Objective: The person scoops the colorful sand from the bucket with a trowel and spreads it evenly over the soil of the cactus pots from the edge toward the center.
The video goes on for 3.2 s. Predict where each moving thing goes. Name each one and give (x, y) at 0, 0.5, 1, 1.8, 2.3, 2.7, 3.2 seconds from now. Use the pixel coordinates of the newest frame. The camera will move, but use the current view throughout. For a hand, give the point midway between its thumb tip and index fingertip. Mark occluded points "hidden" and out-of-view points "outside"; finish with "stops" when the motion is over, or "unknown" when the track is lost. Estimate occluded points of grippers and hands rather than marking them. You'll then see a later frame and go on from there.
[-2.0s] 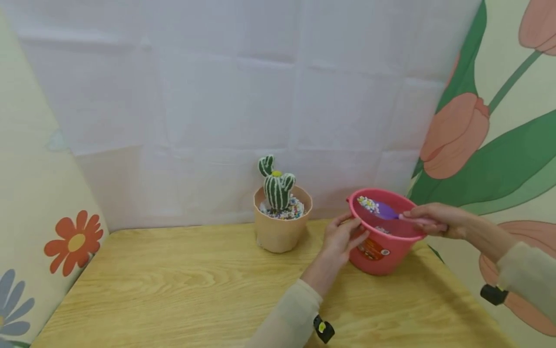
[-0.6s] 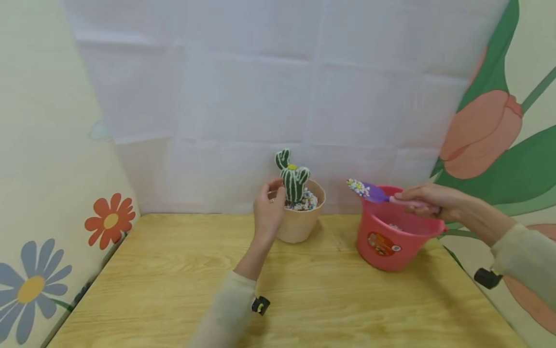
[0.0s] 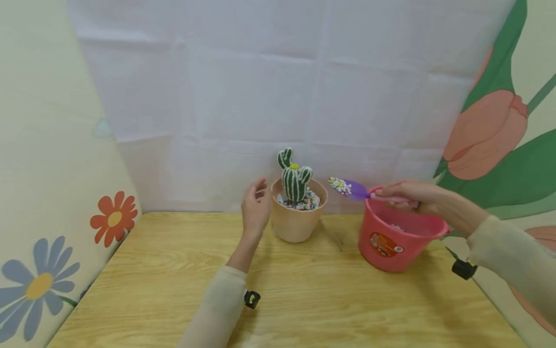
purple trowel with pink handle: (363, 193) (345, 191) (342, 188) (337, 185) (340, 182) (356, 183) (395, 191)
left hand: (249, 183) (255, 187) (257, 191) (258, 191) (258, 191) (259, 187) (286, 189)
right hand: (355, 195) (336, 195) (332, 193) (329, 189) (332, 186) (348, 187) (385, 197)

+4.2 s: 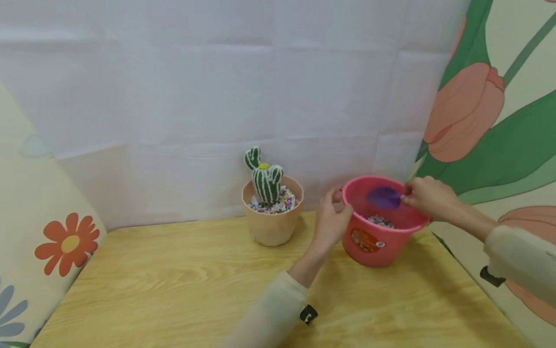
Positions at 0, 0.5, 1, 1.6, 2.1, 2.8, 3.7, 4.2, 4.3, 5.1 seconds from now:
purple trowel with pink handle: (394, 198) (384, 206) (380, 212) (376, 213) (374, 212) (386, 218) (391, 215) (393, 207) (393, 207) (371, 199)
left hand: (326, 197) (331, 201) (331, 202) (330, 201) (330, 201) (330, 201) (330, 201) (329, 202) (328, 203) (274, 205)
right hand: (382, 199) (373, 205) (370, 210) (366, 214) (364, 214) (379, 218) (391, 213) (387, 208) (387, 207) (364, 200)

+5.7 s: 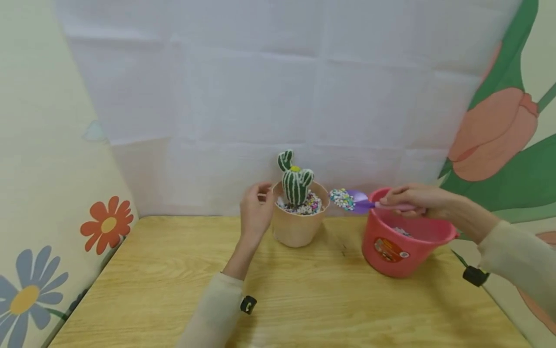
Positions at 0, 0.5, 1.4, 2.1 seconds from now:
purple trowel with pink handle: (367, 204) (343, 204) (310, 209) (305, 204)
right hand: (363, 205) (336, 206) (302, 213) (296, 205)

